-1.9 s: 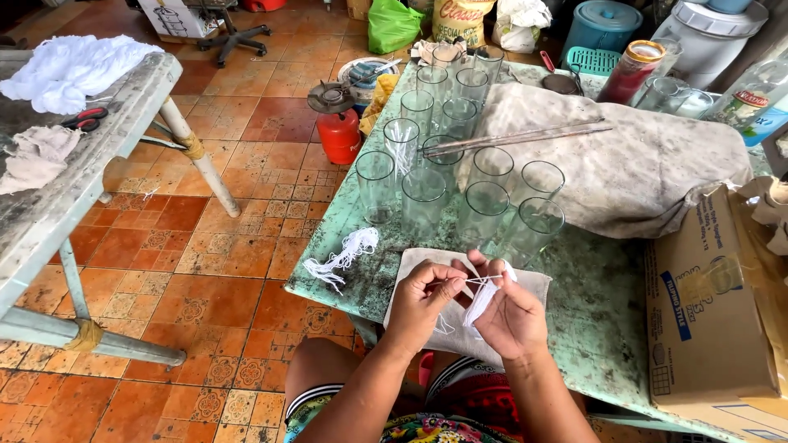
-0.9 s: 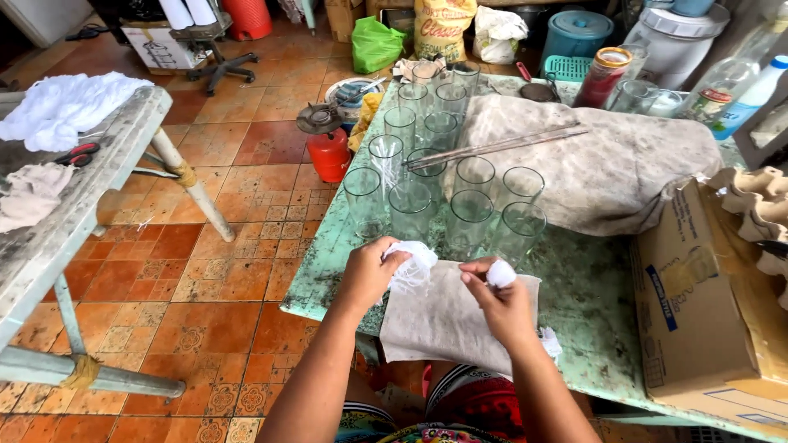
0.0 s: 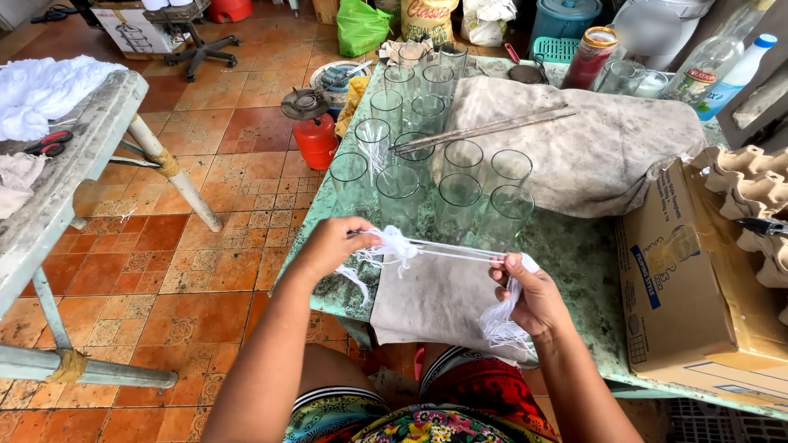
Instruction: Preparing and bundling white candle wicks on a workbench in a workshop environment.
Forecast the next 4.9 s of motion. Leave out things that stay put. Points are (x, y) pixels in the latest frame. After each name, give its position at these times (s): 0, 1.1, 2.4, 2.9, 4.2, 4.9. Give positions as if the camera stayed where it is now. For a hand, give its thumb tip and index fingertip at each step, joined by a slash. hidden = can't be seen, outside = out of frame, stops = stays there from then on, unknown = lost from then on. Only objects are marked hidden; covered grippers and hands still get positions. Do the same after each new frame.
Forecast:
neat bundle of white wicks: (510, 299) (559, 357) (560, 354) (556, 356) (498, 289) (488, 287)
loose tangle of white wicks: (385, 249) (341, 257) stops
left hand: (374, 236)/(376, 232) (413, 268)/(414, 274) (404, 283)/(400, 289) (413, 288)/(410, 287) (456, 289)/(453, 289) (445, 276)/(443, 273)
right hand: (506, 258)/(502, 260) (591, 312)/(593, 314) (607, 313)/(610, 319) (607, 315)/(608, 318) (462, 284)/(462, 287) (456, 284)/(455, 286)

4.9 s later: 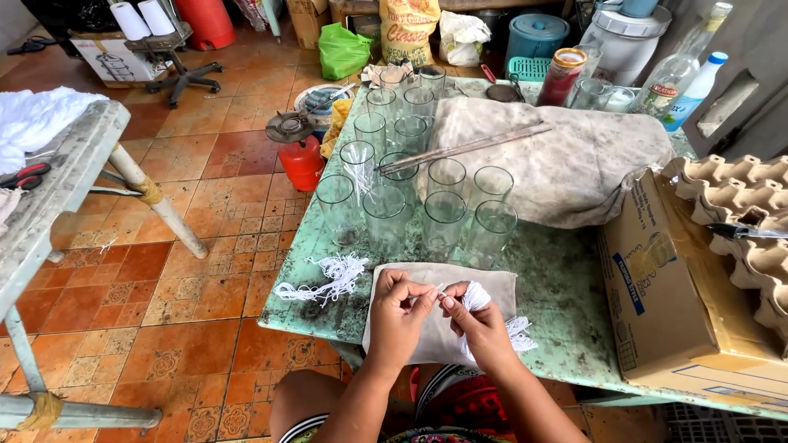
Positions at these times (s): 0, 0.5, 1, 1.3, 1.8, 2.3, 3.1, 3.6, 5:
neat bundle of white wicks: (477, 302) (488, 301) (466, 316) (495, 312) (592, 310) (480, 278) (450, 290) (539, 337) (510, 353)
loose tangle of white wicks: (327, 279) (327, 279) (327, 279) (327, 279) (342, 272) (377, 277) (408, 273) (321, 261) (326, 287)
left hand: (434, 293)/(432, 290) (443, 301)/(439, 305) (443, 295)/(444, 296) (460, 306)/(457, 306) (354, 267)/(344, 257) (371, 261)/(372, 260) (399, 244)/(404, 249) (319, 232)/(323, 231) (431, 294)/(421, 298)
right hand: (446, 301)/(445, 303) (451, 300)/(451, 296) (466, 303)/(454, 296) (467, 319)/(459, 305) (574, 283)/(615, 230) (452, 280)/(444, 271) (424, 265)/(423, 265) (549, 299)/(546, 302) (506, 311)/(502, 315)

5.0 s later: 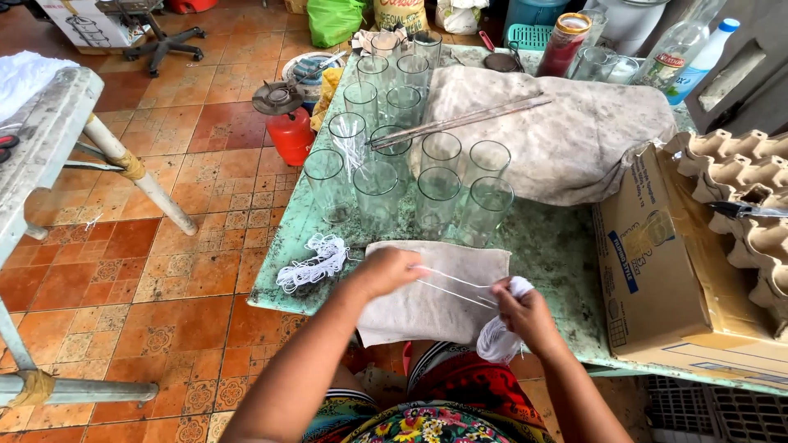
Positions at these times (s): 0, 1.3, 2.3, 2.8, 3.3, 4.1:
neat bundle of white wicks: (500, 330) (538, 344) (537, 345) (613, 278) (440, 283) (430, 297)
left hand: (422, 271)/(412, 276) (399, 262)/(395, 263) (379, 318)/(378, 318) (362, 294)/(362, 293) (414, 277)/(423, 258) (413, 285)/(411, 289)
right hand: (497, 289)/(493, 292) (578, 292)/(579, 305) (570, 294)/(566, 297) (617, 250)/(625, 247) (412, 283)/(413, 276) (410, 289)/(412, 285)

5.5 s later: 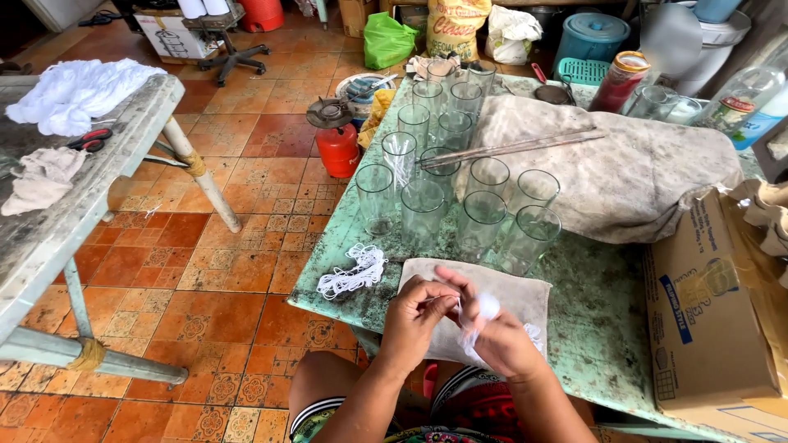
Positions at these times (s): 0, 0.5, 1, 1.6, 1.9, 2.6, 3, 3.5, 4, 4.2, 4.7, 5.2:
neat bundle of white wicks: (480, 320) (641, 332) (525, 277) (555, 331) (577, 384) (565, 376) (574, 391) (572, 392) (573, 394) (579, 394) (639, 368) (519, 322)
loose tangle of white wicks: (353, 272) (364, 264) (413, 262) (383, 251) (342, 249) (336, 271) stops
left hand: (453, 301)/(454, 299) (375, 270)/(362, 257) (407, 249)/(405, 254) (383, 240)/(389, 241) (348, 234)/(345, 233) (446, 292)/(435, 298) (419, 278)/(419, 277) (431, 288)/(435, 276) (433, 304)/(431, 300) (435, 305)/(429, 301) (396, 277)/(393, 278) (487, 307)/(496, 293)
right hand: (469, 324)/(464, 329) (706, 298)/(734, 268) (487, 273)/(483, 263) (587, 274)/(588, 275) (616, 326)/(616, 331) (586, 325)/(584, 333) (619, 341)/(618, 346) (621, 345)/(623, 348) (619, 346)/(620, 349) (623, 345)/(626, 349) (662, 318)/(685, 316) (481, 311)/(491, 281)

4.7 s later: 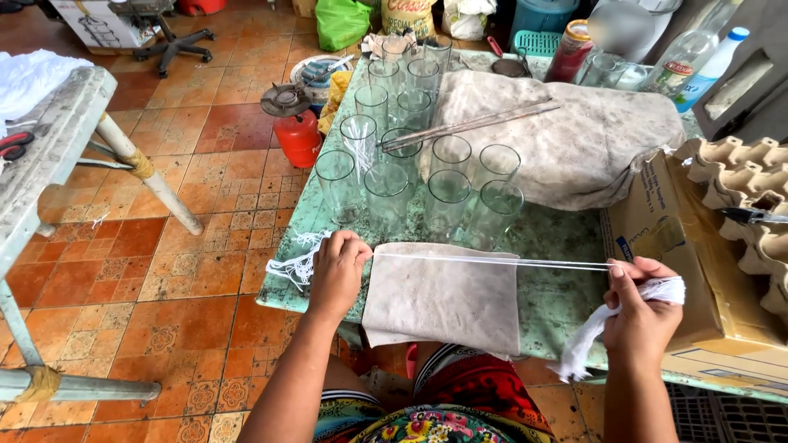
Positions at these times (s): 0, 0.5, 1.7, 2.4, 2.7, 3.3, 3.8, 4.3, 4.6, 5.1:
neat bundle of white wicks: (600, 317) (487, 288) (473, 311) (463, 309) (469, 297) (566, 293) (482, 272) (491, 285) (544, 327) (546, 353)
loose tangle of white wicks: (299, 262) (299, 262) (299, 262) (299, 262) (299, 262) (315, 245) (410, 273) (408, 272) (306, 253) (275, 239)
left hand: (367, 259)/(363, 259) (455, 277)/(464, 262) (441, 284)/(441, 281) (446, 276)/(447, 277) (454, 296)/(455, 300) (329, 249)/(317, 243) (418, 269)/(412, 265) (412, 270)/(408, 268) (310, 242)/(310, 243) (271, 224)/(270, 227)
right hand: (617, 270)/(637, 265) (451, 281)/(458, 251) (453, 277)/(452, 279) (481, 272)/(473, 284) (434, 304)/(448, 242) (604, 261)/(633, 220) (442, 271)/(443, 270) (494, 260)/(492, 260) (580, 281)/(577, 282) (587, 303)/(587, 305)

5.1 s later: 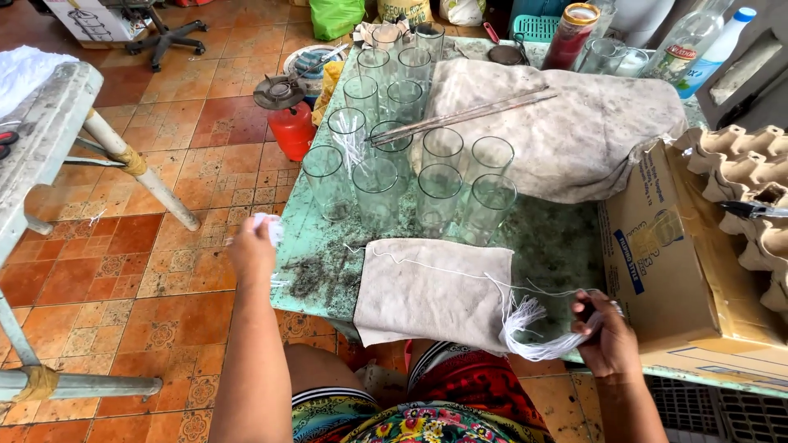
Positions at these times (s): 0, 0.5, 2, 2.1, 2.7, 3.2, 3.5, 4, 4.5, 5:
neat bundle of white wicks: (548, 347) (515, 312) (534, 360) (540, 362) (542, 361) (545, 362) (578, 344) (481, 296) (489, 284) hidden
loose tangle of white wicks: (270, 234) (336, 270) stops
left hand: (265, 219)/(264, 222) (485, 276)/(496, 250) (462, 308)/(459, 307) (449, 307)/(449, 305) (397, 295)/(397, 296) (404, 273)/(401, 274) (369, 263)/(369, 264) (403, 277)/(415, 270) (439, 299)/(438, 293) (466, 322)/(472, 313)
right hand: (591, 295)/(591, 298) (497, 292)/(499, 294) (583, 313)/(580, 312) (594, 317)/(595, 319) (601, 326)/(603, 328) (602, 324)/(603, 326) (624, 302)/(626, 303) (448, 301)/(446, 301) (453, 285)/(454, 286) (462, 280)/(459, 286)

